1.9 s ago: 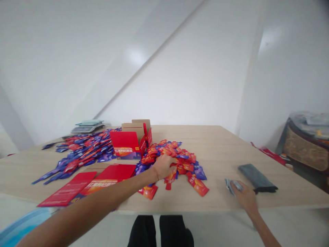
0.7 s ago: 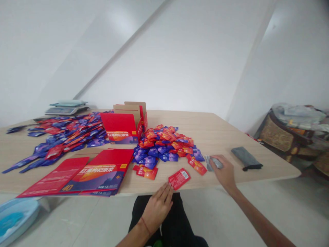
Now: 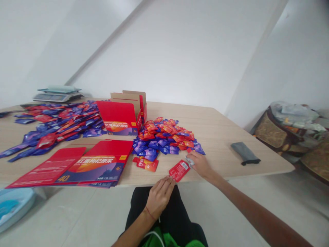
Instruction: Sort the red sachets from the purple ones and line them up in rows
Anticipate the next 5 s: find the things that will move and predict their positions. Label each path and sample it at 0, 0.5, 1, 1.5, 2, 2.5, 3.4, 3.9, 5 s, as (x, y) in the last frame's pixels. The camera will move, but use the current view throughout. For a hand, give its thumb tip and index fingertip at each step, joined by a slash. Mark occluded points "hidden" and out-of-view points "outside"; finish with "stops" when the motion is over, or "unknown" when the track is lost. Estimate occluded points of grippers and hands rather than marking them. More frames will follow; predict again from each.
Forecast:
gray wiping cloth: (190, 161) (174, 175) (192, 159) (190, 159) (176, 164) (192, 160) (217, 152) (221, 154) (221, 154)
red sachet: (179, 171) (182, 164) (179, 173) (175, 169) (172, 172) (177, 164) (178, 163) (176, 163) (140, 181)
red sachet: (148, 165) (148, 165) (148, 165) (148, 165) (148, 165) (148, 165) (148, 165) (148, 165) (136, 168)
left hand: (171, 187)/(176, 180) (171, 187)/(176, 181) (170, 185)/(174, 182) (167, 176)/(169, 174) (168, 187)/(172, 183) (168, 185)/(172, 183) (180, 178)/(182, 167) (187, 173)/(183, 165) (139, 194)/(146, 184)
right hand: (191, 159)/(185, 159) (175, 173)/(172, 175) (192, 157)/(188, 156) (190, 156)/(184, 154) (179, 164)/(174, 163) unknown

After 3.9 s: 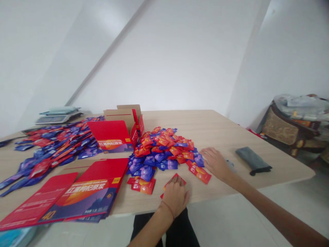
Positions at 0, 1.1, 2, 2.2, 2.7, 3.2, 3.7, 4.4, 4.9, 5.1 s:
red sachet: (176, 182) (134, 210) (135, 188) (139, 184) (141, 186) (146, 184) (145, 183) (146, 176) (152, 172) (151, 170)
red sachet: (143, 186) (130, 193) (124, 190) (126, 187) (128, 186) (134, 175) (131, 177) (131, 174) (139, 168) (138, 167)
pile of red and purple sachets: (162, 149) (162, 149) (165, 147) (165, 146) (169, 146) (169, 145) (170, 148) (177, 143) (187, 144) (191, 143)
left hand: (189, 193)/(184, 183) (133, 228)/(141, 215) (146, 205)/(142, 187) (143, 200)/(143, 187) (146, 196)/(143, 182) (152, 193)/(150, 179) (154, 191)/(146, 167) (151, 180)/(151, 168) (159, 179)/(156, 164) (158, 180)/(159, 165)
right hand: (204, 160)/(199, 154) (142, 196)/(135, 186) (154, 152)/(149, 152) (152, 159)/(150, 156) (156, 161)/(153, 160) (152, 159)/(151, 159) (157, 172)/(150, 169) (143, 149)/(143, 143) (170, 138)/(171, 135) (148, 140)/(146, 137)

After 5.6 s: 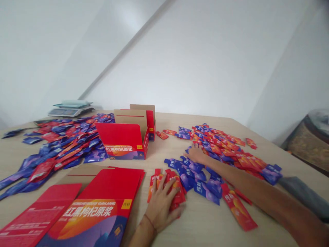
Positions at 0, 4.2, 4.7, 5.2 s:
left hand: (181, 208)/(181, 189) (175, 154)/(174, 145) (165, 150)/(161, 144) (167, 153)/(162, 143)
right hand: (182, 154)/(184, 152) (182, 141)/(181, 141) (183, 156)/(181, 147) (207, 159)/(204, 144)

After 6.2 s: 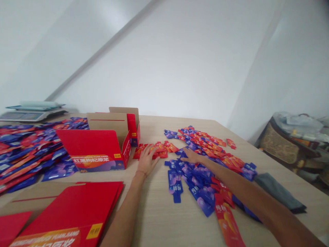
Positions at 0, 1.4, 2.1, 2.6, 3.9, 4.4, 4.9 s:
red sachet: (229, 224) (242, 231) (254, 225) (270, 240) (172, 150) stops
left hand: (159, 159)/(158, 149) (196, 170)/(197, 160) outside/(254, 235) outside/(259, 244) (175, 156)/(175, 150) stops

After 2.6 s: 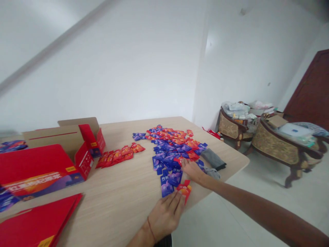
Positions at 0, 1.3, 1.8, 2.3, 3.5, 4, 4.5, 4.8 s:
red sachet: (184, 191) (138, 152) (139, 151) (139, 151) hidden hidden hidden hidden
left hand: (180, 209)/(184, 198) (140, 157)/(141, 151) (141, 157)/(142, 152) (141, 158)/(143, 151) (142, 156)/(135, 148) (133, 162)/(129, 149) (125, 163)/(121, 150) (122, 161)/(117, 151)
right hand: (188, 166)/(182, 161) (139, 143)/(139, 138) (146, 131)/(147, 129) (144, 132)/(146, 129) (146, 150)/(148, 143) (137, 150)/(138, 146) (136, 153)/(138, 147) (133, 169)/(133, 154)

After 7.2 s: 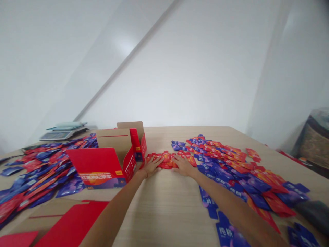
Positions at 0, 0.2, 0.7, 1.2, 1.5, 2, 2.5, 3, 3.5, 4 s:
pile of red and purple sachets: (234, 172) (234, 172) (234, 172) (225, 170) (229, 170) (237, 164) (235, 158) (221, 147) (215, 139) (229, 146)
purple sachet: hidden hidden hidden (226, 239) (226, 239) (226, 239) (226, 239) (226, 234) (225, 230) (225, 225)
left hand: (162, 170)/(162, 160) (162, 170)/(163, 159) (169, 171)/(168, 162) (193, 184)/(196, 171) (216, 193)/(209, 177) (237, 184)/(228, 170) unknown
right hand: (171, 170)/(171, 159) (175, 171)/(175, 160) (174, 169)/(174, 158) (248, 178)/(243, 162) (248, 208)/(235, 180) (238, 199)/(236, 175) (216, 168)/(221, 154) (200, 148)/(207, 140) (210, 135)/(211, 129) (302, 233)/(292, 202)

